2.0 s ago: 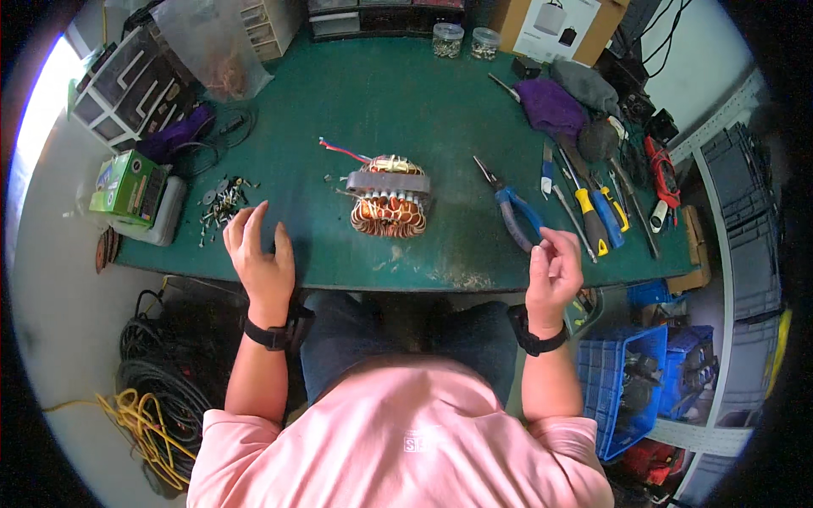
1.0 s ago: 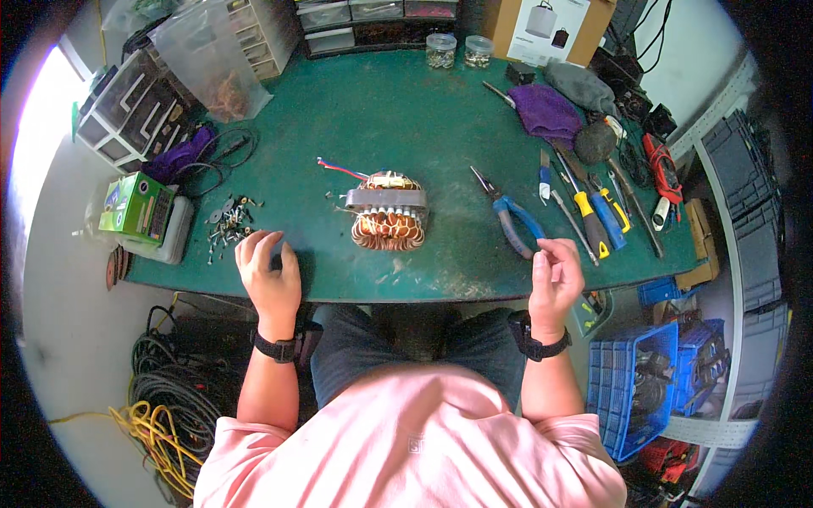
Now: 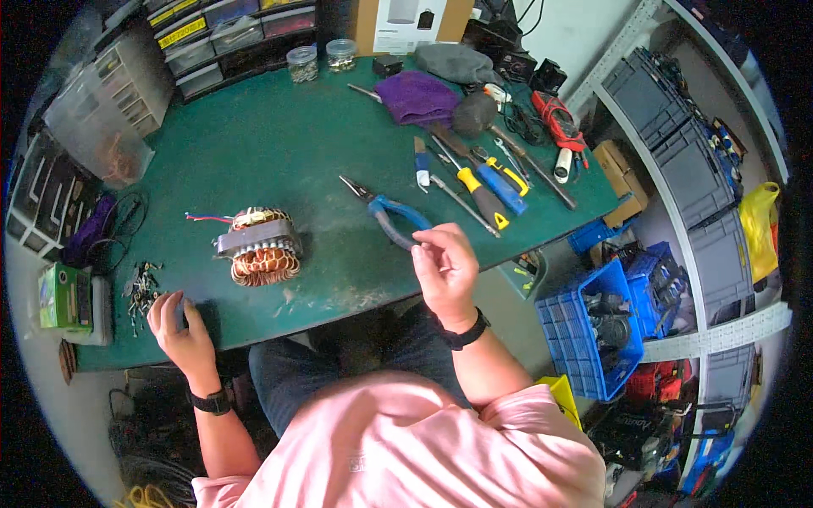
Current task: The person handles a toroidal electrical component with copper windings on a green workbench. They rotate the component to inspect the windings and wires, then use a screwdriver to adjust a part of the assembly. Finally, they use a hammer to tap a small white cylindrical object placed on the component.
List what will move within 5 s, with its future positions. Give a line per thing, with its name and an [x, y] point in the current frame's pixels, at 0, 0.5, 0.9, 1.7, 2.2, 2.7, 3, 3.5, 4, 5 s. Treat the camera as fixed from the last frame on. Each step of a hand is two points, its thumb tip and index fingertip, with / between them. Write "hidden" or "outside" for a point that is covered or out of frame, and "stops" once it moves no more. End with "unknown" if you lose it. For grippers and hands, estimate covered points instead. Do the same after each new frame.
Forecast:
left hand: [182, 306]/[175, 297] [196, 308]/[187, 300] [196, 306]/[188, 297] [193, 306]/[184, 298] [205, 307]/[194, 284] [237, 272]/[239, 257] [234, 270]/[235, 259] [235, 280]/[232, 270] [248, 294]/[248, 291] [269, 299]/[266, 292]
right hand: [410, 248]/[414, 238] [434, 247]/[431, 238] stops

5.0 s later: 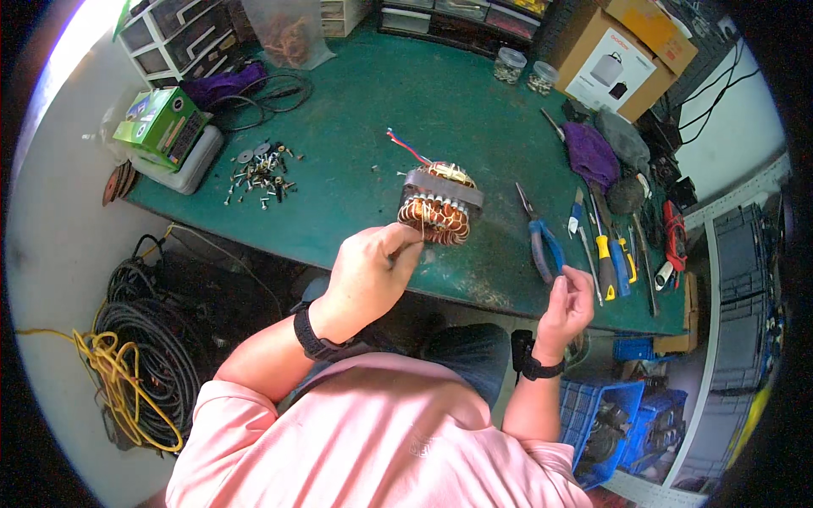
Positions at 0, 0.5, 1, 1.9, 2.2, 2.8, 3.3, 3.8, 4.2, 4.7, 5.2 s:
left hand: [416, 248]/[417, 240] [372, 198]/[364, 196] [403, 216]/[391, 161] [412, 231]/[405, 188] [408, 222]/[385, 205] [417, 201]/[390, 210] [421, 194]/[392, 211] [351, 195]/[333, 193] [353, 223]/[342, 204] [399, 258]/[387, 190] [395, 256]/[382, 192]
right hand: [560, 279]/[562, 269] [546, 282]/[555, 267] [486, 223]/[494, 195] [472, 211]/[479, 193] [471, 206]/[477, 190] [466, 188]/[462, 205] [468, 194]/[462, 204] [525, 280]/[528, 262] [519, 279]/[527, 268] [505, 286]/[516, 271] [503, 288]/[515, 272]

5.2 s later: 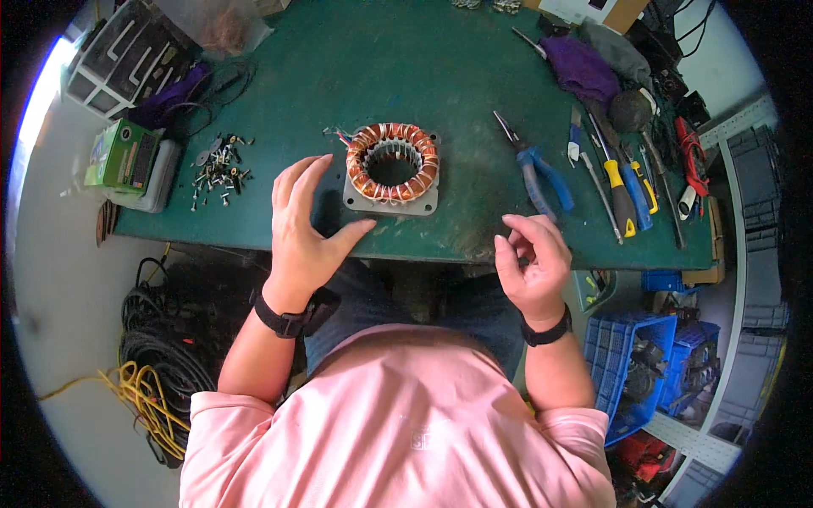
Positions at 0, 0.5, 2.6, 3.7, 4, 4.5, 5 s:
left hand: [365, 223]/[329, 157] [368, 224]/[338, 162] [371, 216]/[343, 170] unknown

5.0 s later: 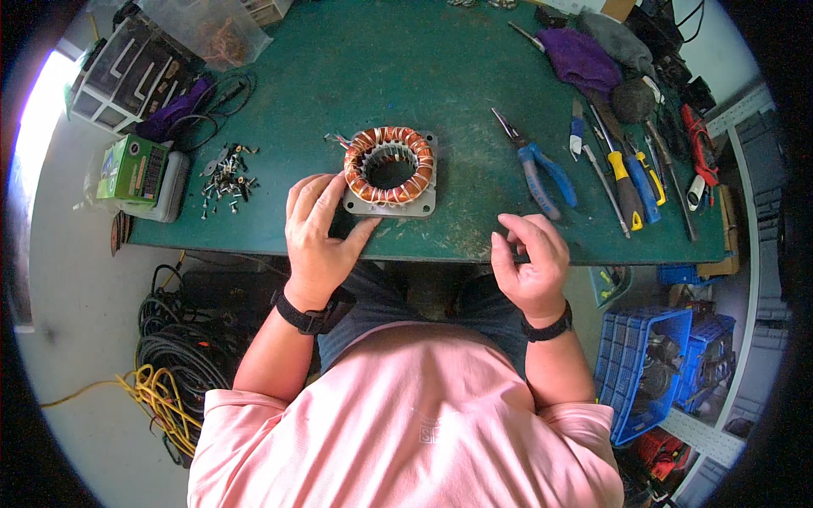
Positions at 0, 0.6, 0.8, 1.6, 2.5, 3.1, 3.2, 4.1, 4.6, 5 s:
right hand: [496, 236]/[504, 218] [478, 241]/[484, 211] [454, 248]/[454, 210] [644, 195]/[653, 183] [656, 196]/[665, 188] [646, 203]/[655, 193] [645, 204]/[654, 194] [641, 212]/[651, 198] stops

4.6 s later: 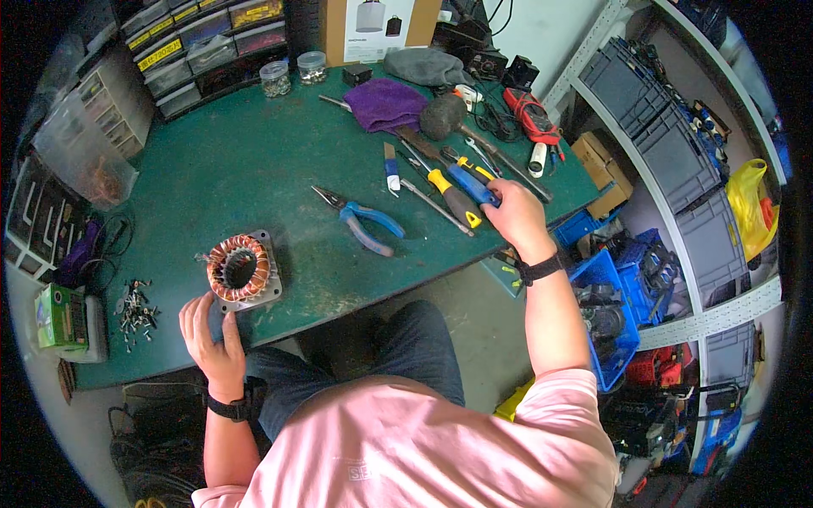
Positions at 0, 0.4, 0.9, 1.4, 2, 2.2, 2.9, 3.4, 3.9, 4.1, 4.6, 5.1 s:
steel punch rod: [334, 103] [334, 103] [334, 103] [334, 103] [334, 103] [340, 97] [264, 140] [280, 244] [221, 283] [207, 291] [209, 287] [203, 284]
left hand: [227, 313]/[209, 294] [228, 313]/[210, 295] [234, 313]/[214, 295] [255, 317]/[219, 292] [269, 317]/[227, 289] [270, 316]/[228, 288] [262, 308]/[219, 281] [262, 290]/[219, 262] [235, 317]/[221, 305] [238, 318]/[225, 307] [239, 290]/[224, 273] [229, 282]/[220, 276]
right hand: [487, 207]/[491, 187] [488, 205]/[494, 188] [437, 209]/[442, 197] [390, 176]/[398, 166] [337, 97]/[348, 101] [344, 94]/[354, 98] [307, 140]/[300, 123] [315, 225]/[314, 203] [249, 264]/[241, 243] [232, 273]/[219, 258] [221, 286]/[205, 269] [217, 284]/[209, 267]

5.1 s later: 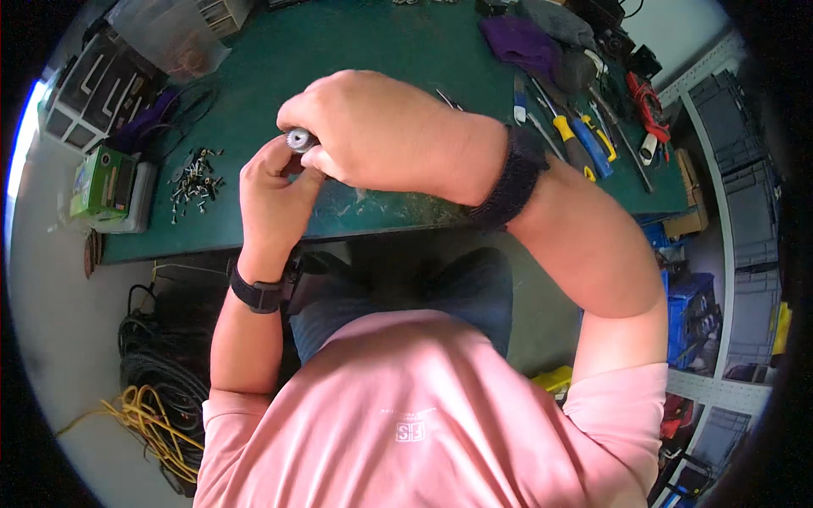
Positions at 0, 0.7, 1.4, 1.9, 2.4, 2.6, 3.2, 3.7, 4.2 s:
steel punch rod: [302, 144] [310, 148] [248, 193] [258, 188] [265, 178] [300, 159] [319, 144] [310, 147] [306, 152]
left hand: [324, 158]/[316, 149] [327, 158]/[319, 146] [267, 187]/[263, 179] [281, 183]/[275, 174] [294, 176]/[289, 167] [324, 164]/[319, 162] [335, 158]/[325, 148] [328, 160]/[320, 149] [323, 163]/[315, 157]
right hand: [317, 151]/[311, 131] [376, 124]/[368, 111] [352, 161]/[356, 148] [355, 164]/[362, 152] [358, 161]/[363, 149] [355, 162]/[360, 149] [352, 160]/[358, 151] [368, 157]/[364, 137] [618, 140]/[624, 127]

